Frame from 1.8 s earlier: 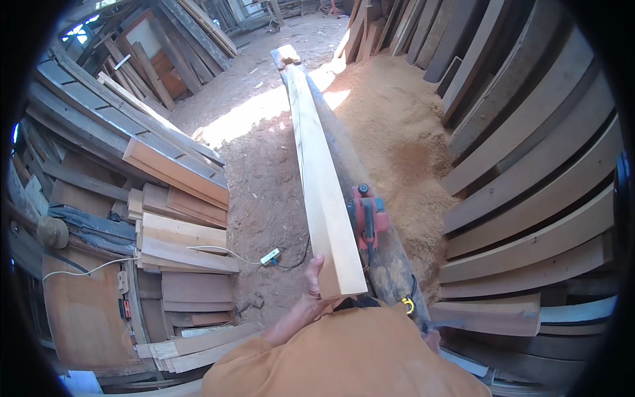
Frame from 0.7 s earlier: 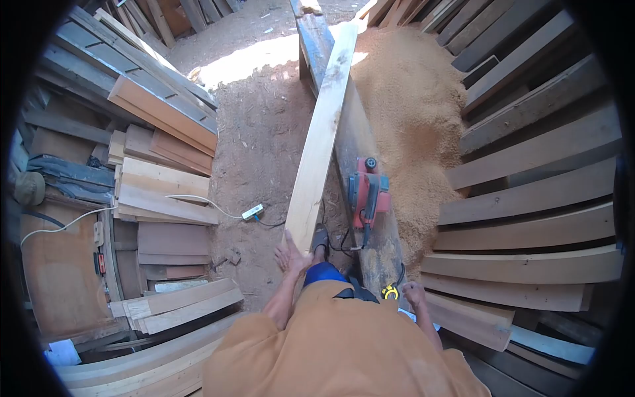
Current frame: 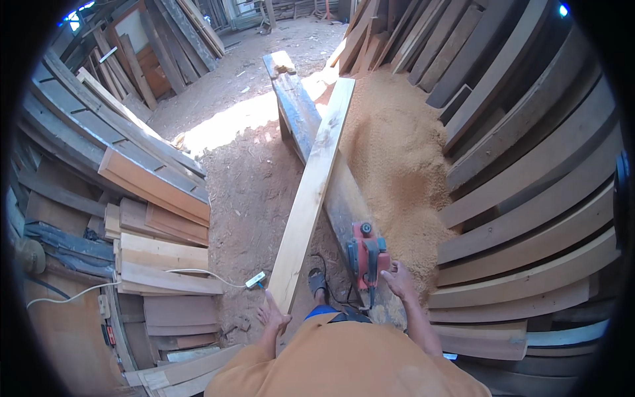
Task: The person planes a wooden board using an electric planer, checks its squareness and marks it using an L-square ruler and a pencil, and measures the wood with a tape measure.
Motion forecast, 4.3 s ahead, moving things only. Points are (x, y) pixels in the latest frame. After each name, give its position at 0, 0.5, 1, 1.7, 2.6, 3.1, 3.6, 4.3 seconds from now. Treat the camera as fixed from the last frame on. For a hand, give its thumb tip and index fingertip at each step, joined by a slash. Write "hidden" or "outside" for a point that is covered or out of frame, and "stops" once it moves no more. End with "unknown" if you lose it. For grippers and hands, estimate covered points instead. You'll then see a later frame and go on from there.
long pale wooden board: (315, 184) (311, 180) (320, 178) (347, 165) (331, 182) (324, 191) (337, 163) (329, 161)
red electric planer: (368, 256) (365, 253) (380, 268) stops
left hand: (289, 319)/(264, 292) (254, 307)/(235, 274) (231, 272)/(215, 241) (284, 207)/(286, 178) (285, 183)/(293, 184) (289, 177)/(296, 180) (322, 148)/(323, 152) (356, 249)/(376, 251)
right hand: (384, 274)/(394, 262) (366, 264)/(369, 250) (396, 255)/(402, 254) (413, 249)/(422, 248) (457, 181)/(467, 178) (457, 227)/(456, 235) (469, 286)/(461, 288) (405, 285)/(387, 285)

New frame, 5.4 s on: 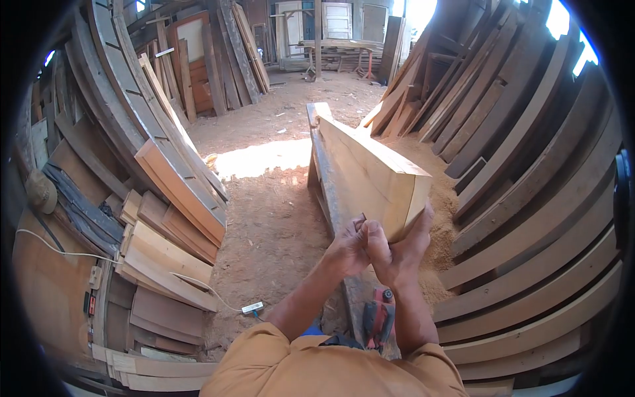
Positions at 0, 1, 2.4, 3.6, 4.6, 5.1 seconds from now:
long pale wooden board: (365, 171) (366, 171) (342, 229) (336, 229) (341, 226) (347, 202)
metal L-square ruler: outside outside outside outside (436, 369) (375, 267)
left hand: (366, 224)/(381, 218) (341, 235)/(361, 218) (347, 305)/(344, 300) (332, 302)/(342, 300) (353, 308)/(349, 305) (352, 310)/(349, 285)
right hand: (375, 225)/(417, 189) (339, 239)/(401, 197) (347, 323)/(360, 318) outside (423, 366)/(429, 368) (350, 298)/(355, 290)

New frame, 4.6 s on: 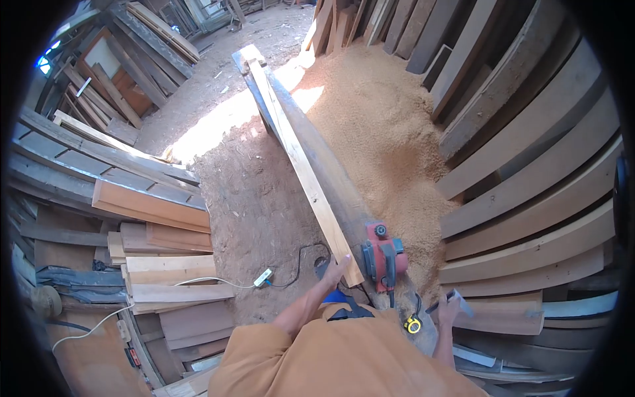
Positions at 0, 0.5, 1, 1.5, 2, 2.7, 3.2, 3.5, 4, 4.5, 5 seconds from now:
long pale wooden board: (303, 171) (290, 148) (293, 155) (290, 151) (282, 120) (256, 116) (266, 124) (263, 129) (263, 129) (283, 141) (302, 165)
metal L-square ruler: (457, 300) (344, 220) (296, 268) (317, 260) (230, 248) (232, 86) (273, 86) (274, 88) (271, 73) (289, 106) (332, 208)
left hand: (348, 256)/(345, 252) (340, 270)/(327, 244) (301, 261)/(304, 265) (334, 250)/(331, 253) (245, 223)/(242, 218) (190, 158)/(188, 153) (234, 139)/(238, 137) (232, 137)/(235, 134) (243, 106)/(246, 105) (263, 138)/(264, 137) (309, 228)/(308, 226)
right hand: (443, 299)/(450, 298) (331, 262)/(334, 249) (340, 279)/(356, 252) (341, 277)/(363, 245) (288, 212)/(330, 146) (238, 190)/(279, 117) (254, 202)/(285, 139) (252, 209)/(286, 144) (261, 224)/(293, 165) (301, 244)/(330, 198) (343, 272)/(357, 253)

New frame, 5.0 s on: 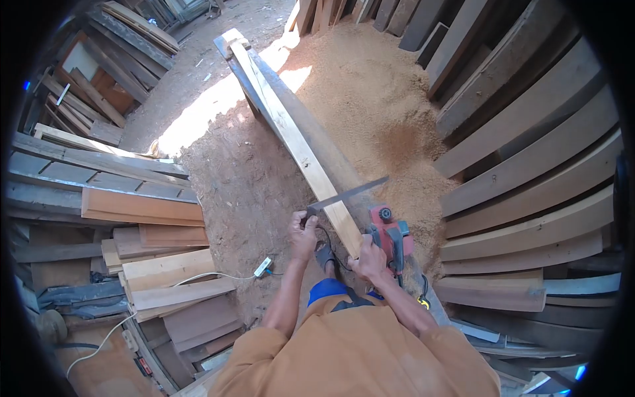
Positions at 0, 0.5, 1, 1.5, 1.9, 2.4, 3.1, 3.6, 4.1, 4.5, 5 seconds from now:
red electric planer: (391, 238) (390, 234) (406, 245) (389, 252) (351, 198) (338, 182) (342, 192) (330, 157) (372, 246) (336, 192) (370, 193)
metal L-square ruler: (339, 197) (247, 188) (329, 249) (346, 260) hidden hidden hidden (335, 234) (335, 247) (339, 251) (337, 243)
left hand: (313, 217)/(312, 216) (238, 211)/(236, 209) (329, 250)/(324, 239) (336, 240)/(342, 234) (337, 241)/(344, 236) (337, 242)/(345, 236) (337, 243)/(345, 240) (332, 232)/(338, 227) (327, 241)/(345, 235) (327, 241)/(343, 238) (339, 231)/(340, 228)
right hand: (351, 260)/(365, 240) (384, 250)/(400, 236) (394, 248)/(396, 237) (391, 261)/(387, 264) (347, 207)/(350, 210) (329, 180)/(332, 186) (340, 204)/(345, 194) (329, 156)/(331, 163) (374, 262)/(375, 258) (333, 193)/(337, 192) (376, 191)/(373, 201)

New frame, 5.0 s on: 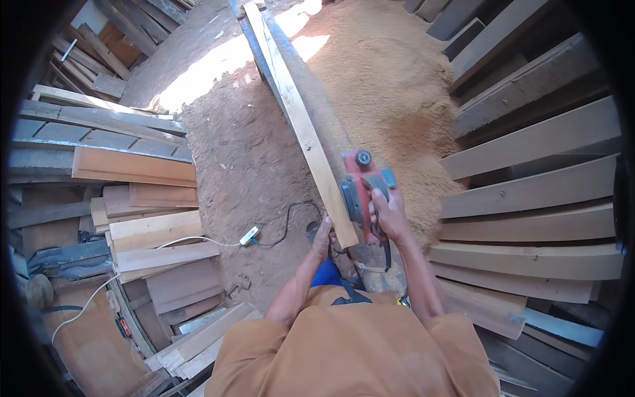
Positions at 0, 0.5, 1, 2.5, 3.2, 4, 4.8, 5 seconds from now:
long pale wooden board: (303, 127) (307, 132) (302, 150) (257, 33) (198, 7) (214, 30) hidden hidden
red electric planer: (367, 194) (384, 240) (379, 216) (372, 229) stops
metal L-square ruler: (325, 229) (325, 220) (304, 255) (123, 119) (323, 41) (160, 10) outside outside
left hand: (329, 219)/(331, 213) (340, 220)/(332, 211) (310, 230)/(313, 226) (108, 197)/(102, 183) (235, 110)/(234, 100) (133, 107)/(137, 101) (227, 22)/(229, 21) (231, 20)/(233, 20)
right hand: (375, 189)/(370, 198) (386, 241)/(383, 247) (379, 213)/(375, 219) (310, 221)/(382, 124) (261, 229)/(340, 118) (154, 191)/outside (213, 244)/(272, 118) (228, 234)/(270, 117)

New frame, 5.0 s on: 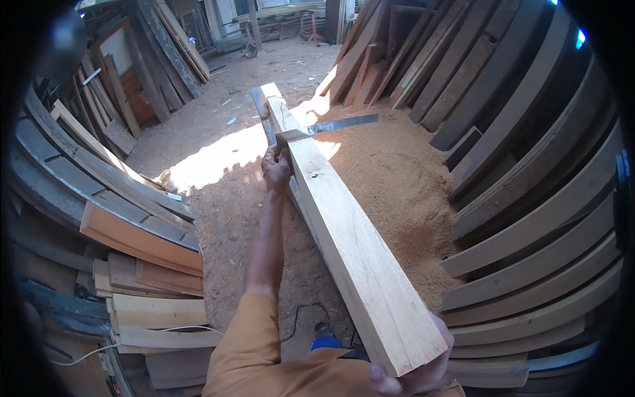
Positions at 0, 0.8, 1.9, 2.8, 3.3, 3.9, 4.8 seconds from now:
long pale wooden board: (335, 210) (365, 186) (324, 230) (312, 235) (321, 236) (316, 222) (316, 222)
red electric planer: (396, 334) (396, 334) (396, 334) (390, 341) (408, 340) (376, 335) (305, 182)
metal L-square ruler: (322, 127) (251, 139) (278, 277) hidden hidden (345, 356) (328, 270)
left hand: (285, 146)/(286, 145) (238, 188)/(237, 190) (268, 289)/(261, 285) (358, 318)/(328, 301) (369, 312)/(339, 297) (371, 379)/(373, 370) (331, 316)/(327, 313)
right hand: (375, 370)/(412, 317) (420, 343)/(479, 252) (368, 356)/(386, 340) (394, 349)/(408, 336) (403, 344)/(410, 333) (378, 338)/(375, 337) (301, 169)/(307, 180)

